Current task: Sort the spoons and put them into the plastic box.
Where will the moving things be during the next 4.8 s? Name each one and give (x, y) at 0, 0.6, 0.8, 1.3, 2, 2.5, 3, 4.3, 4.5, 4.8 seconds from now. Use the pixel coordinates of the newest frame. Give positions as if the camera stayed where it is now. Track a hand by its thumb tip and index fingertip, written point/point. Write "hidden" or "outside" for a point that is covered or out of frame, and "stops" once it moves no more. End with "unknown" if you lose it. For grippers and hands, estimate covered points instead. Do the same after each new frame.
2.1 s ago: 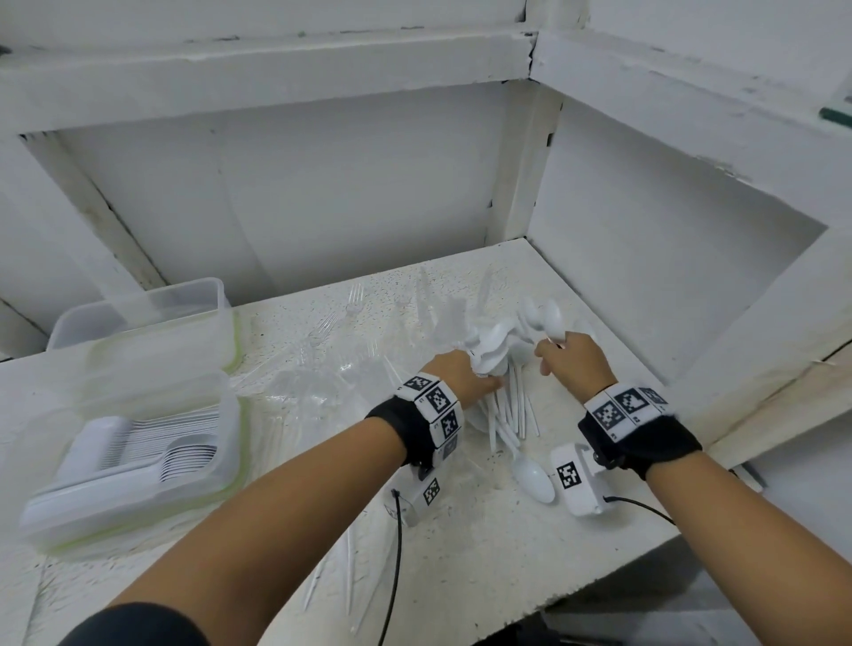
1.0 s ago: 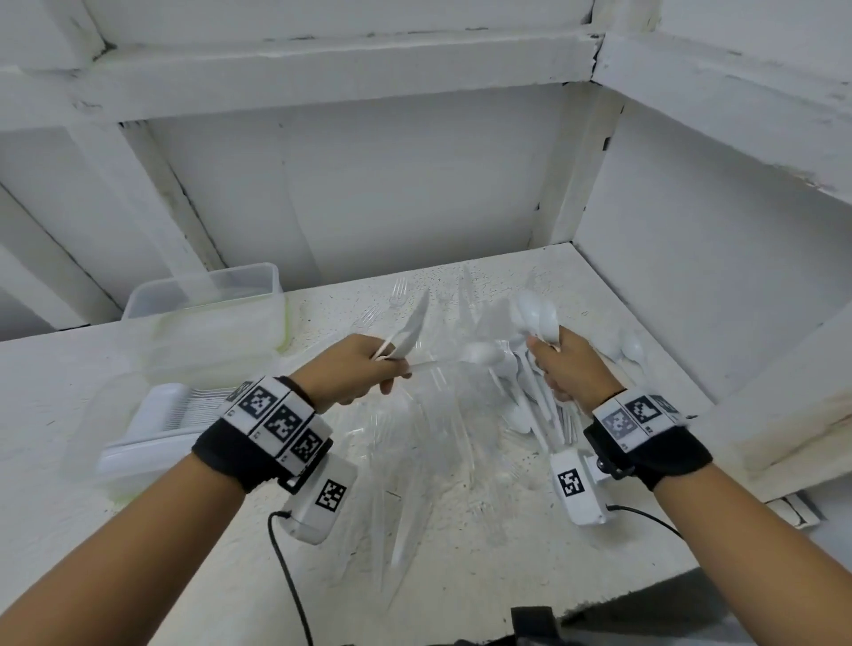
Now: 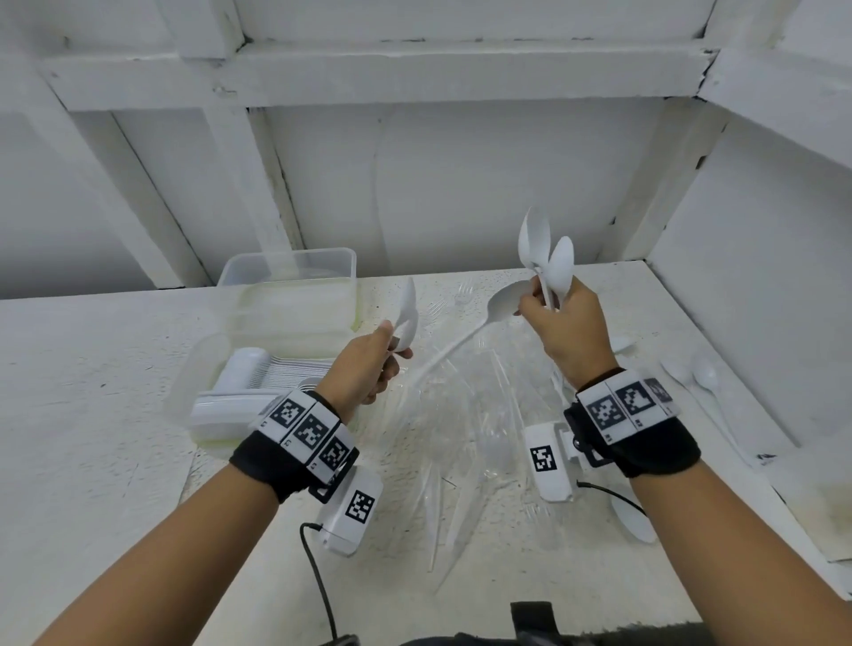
bunch of white plastic spoons: (546, 266) (481, 280) (474, 278) (479, 273) (472, 278) (476, 277) (475, 278) (441, 350) (440, 352) (437, 358)
few white plastic spoons: (403, 324) (438, 339) (438, 334) (435, 345) (443, 359) (435, 362) (449, 371) hidden hidden hidden
left hand: (386, 317)/(410, 356) (427, 332)/(436, 359) (429, 329)/(435, 357) (429, 332)/(450, 348) (443, 349)/(444, 358) (443, 351)/(451, 358) (458, 366)/(484, 370) (441, 344)/(460, 350) (442, 348)/(457, 359) (441, 352)/(452, 357)
right hand: (524, 291)/(528, 297) (468, 302)/(475, 320) (455, 299)/(463, 316) (465, 301)/(467, 313) (458, 307)/(461, 315) (461, 302)/(468, 316) (462, 304)/(464, 313) (449, 339)/(448, 337) (450, 337)/(452, 348) (477, 327)/(464, 312)

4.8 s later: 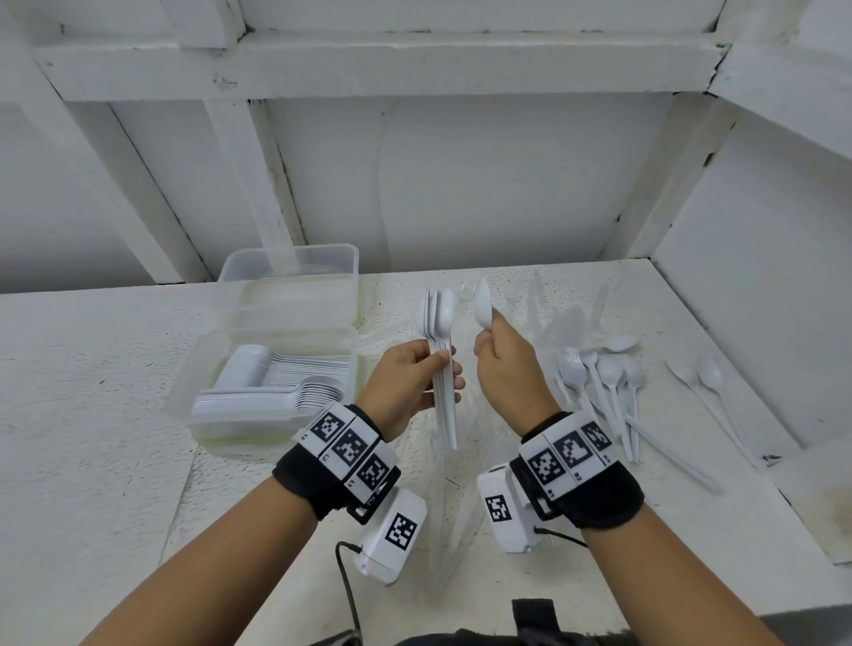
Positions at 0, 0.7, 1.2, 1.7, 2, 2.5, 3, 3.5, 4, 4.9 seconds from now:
bunch of white plastic spoons: (442, 357) (444, 358) (422, 354) (371, 371) (325, 372) (261, 357) (260, 389) (263, 389) hidden hidden
left hand: (446, 351)/(458, 356) (451, 351)/(467, 362) (433, 353)/(442, 375) (356, 378)/(351, 402) (321, 369)/(311, 397) (192, 333)/(186, 323) (189, 360)/(197, 339) (193, 352)/(197, 338) (388, 297)/(396, 291) (588, 428)/(589, 408)
right hand: (483, 326)/(470, 311) (454, 328)/(446, 348) (432, 331)/(438, 294) (390, 355)/(391, 336) (333, 379)/(335, 368) (280, 353)/(282, 341) (273, 380)/(278, 382) (281, 367)/(303, 386) (458, 321)/(448, 325) (617, 408)/(627, 416)

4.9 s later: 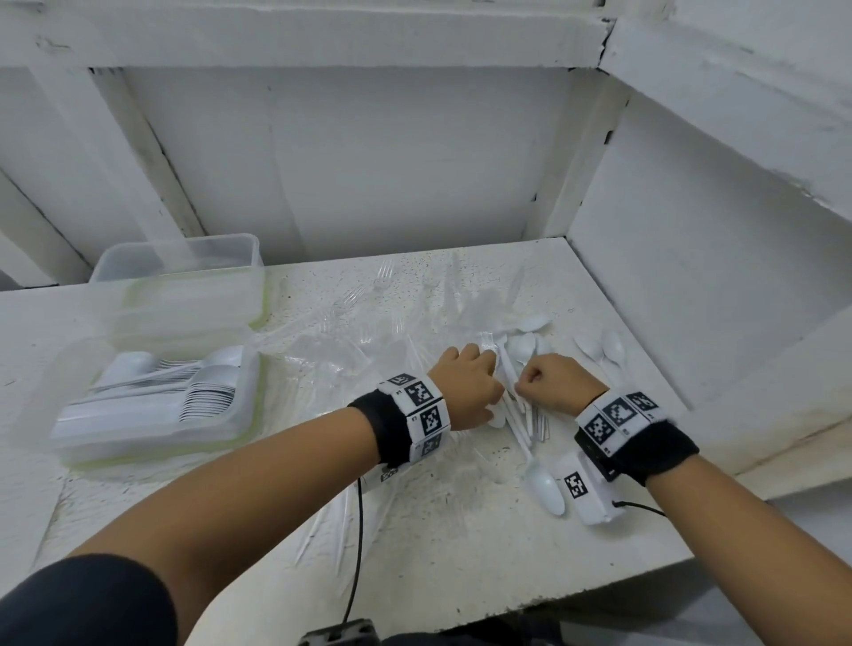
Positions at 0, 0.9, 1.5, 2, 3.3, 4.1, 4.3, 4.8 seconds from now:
bunch of white plastic spoons: hidden (525, 344) (518, 350) (491, 356) (542, 334) (551, 336) (537, 338) (545, 328)
white plastic spoon: (537, 474) (537, 474) (537, 474) hidden (533, 462) (495, 315) (467, 279) (461, 271)
left hand: (494, 411)/(498, 390) (513, 410)/(521, 406) (412, 397)/(417, 382) (382, 338)/(377, 355) (510, 440)/(524, 432) (489, 323)/(496, 331) (462, 301)/(479, 307) (452, 297)/(465, 308)
right hand: (524, 388)/(531, 396) (553, 347)/(549, 350) (541, 361)/(538, 361) (488, 373)/(504, 395) (537, 343)/(529, 333) (553, 339)/(566, 353) (532, 353)/(546, 358) (555, 343)/(559, 356)

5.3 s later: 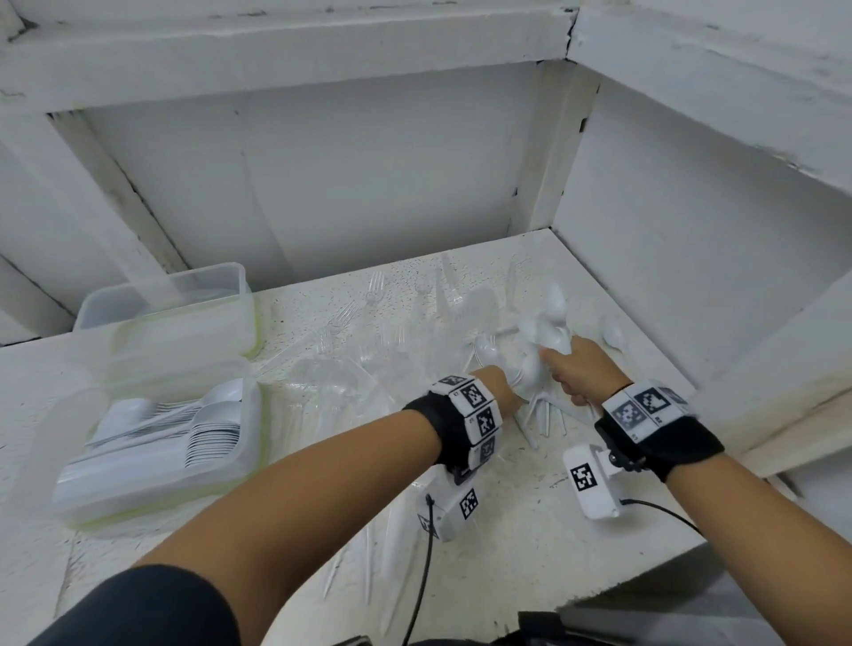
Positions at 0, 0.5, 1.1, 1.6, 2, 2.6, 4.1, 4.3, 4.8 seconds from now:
bunch of white plastic spoons: (551, 330) (550, 333) (485, 322) (495, 302) (440, 277) (390, 287) (379, 305) (370, 313) (357, 309)
white plastic spoon: (477, 321) (497, 361) (413, 365) (396, 343) (348, 340) (333, 350) (325, 356) (334, 353) (338, 366)
left hand: (511, 391)/(505, 400) (496, 392)/(489, 398) (429, 412)/(412, 409) (407, 379)/(405, 386) (344, 346)/(366, 377) (324, 363)/(339, 373) (331, 352)/(344, 356) (347, 350)/(356, 358) (344, 355)/(361, 360)
right hand: (544, 348)/(552, 360) (535, 348)/(553, 364) (480, 351)/(488, 361) (466, 317)/(471, 326) (414, 310)/(424, 327) (357, 315)/(369, 325) (365, 330)/(367, 310) (354, 336)/(348, 322) (357, 335)/(346, 331)

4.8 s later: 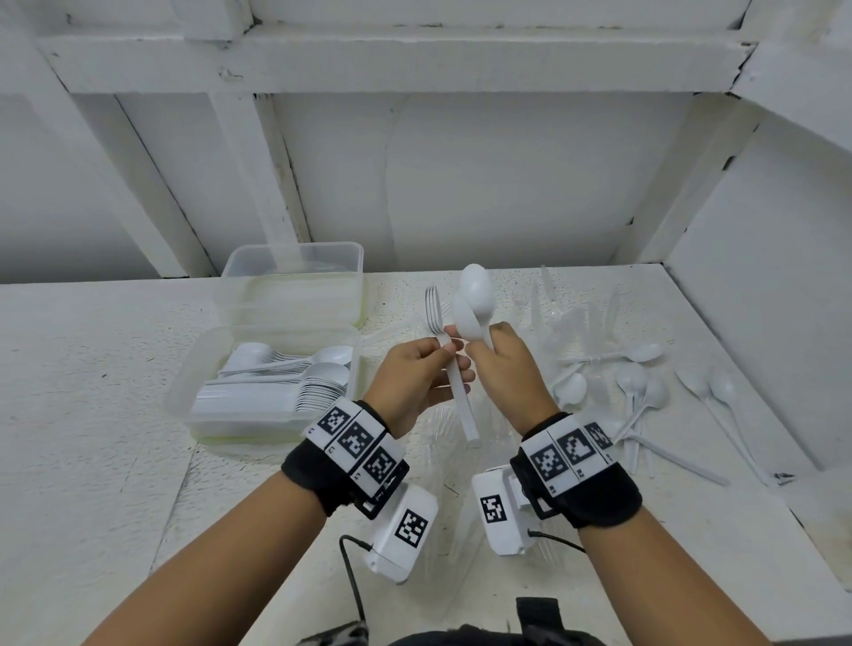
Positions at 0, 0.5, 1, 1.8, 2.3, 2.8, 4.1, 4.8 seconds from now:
bunch of white plastic spoons: (474, 304) (460, 341) (461, 350) (447, 364) (392, 360) (302, 366) (275, 368) (253, 389)
left hand: (454, 344)/(468, 352) (462, 348)/(473, 361) (461, 351)/(464, 367) (446, 350)/(450, 364) (388, 373)/(388, 368) (310, 360)/(296, 335) (255, 377)/(278, 376) (190, 361)/(194, 341)
right hand: (470, 328)/(457, 322) (466, 335)/(459, 326) (462, 338)/(449, 318) (468, 342)/(437, 324) (417, 348)/(422, 312) (328, 363)/(330, 351) (302, 341)/(302, 330) (294, 365)/(285, 368)

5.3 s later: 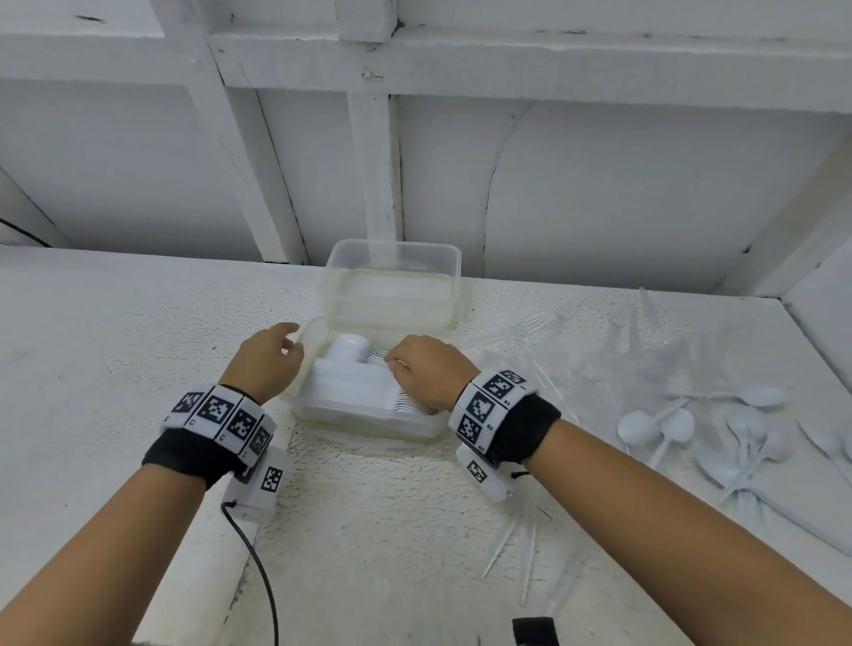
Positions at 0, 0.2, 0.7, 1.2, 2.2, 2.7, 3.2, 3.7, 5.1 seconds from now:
bunch of white plastic spoons: (359, 382) (382, 386) hidden hidden hidden hidden hidden hidden hidden
white plastic spoon: (638, 429) (638, 429) (638, 429) (636, 398) (634, 336) (713, 404) (757, 459) (709, 395) (732, 436)
few white plastic spoons: (672, 433) (672, 433) (672, 433) (672, 433) (744, 415) (784, 420) (808, 412) (756, 419) (816, 405)
left hand: (298, 343)/(294, 324) (316, 331)/(313, 305) (625, 397)/(626, 393) (657, 427)/(617, 400) (630, 347)/(634, 341) (697, 412)/(679, 429) (709, 462)/(697, 461) (676, 400)/(664, 411) (693, 457)/(688, 452)
right hand: (395, 358)/(396, 373) (429, 334)/(418, 333) (701, 419)/(680, 414) (685, 453)/(661, 439) (749, 431)/(736, 418) (773, 445)/(790, 471) (797, 438)/(816, 461) (742, 444)/(769, 473) (787, 419)/(797, 440)

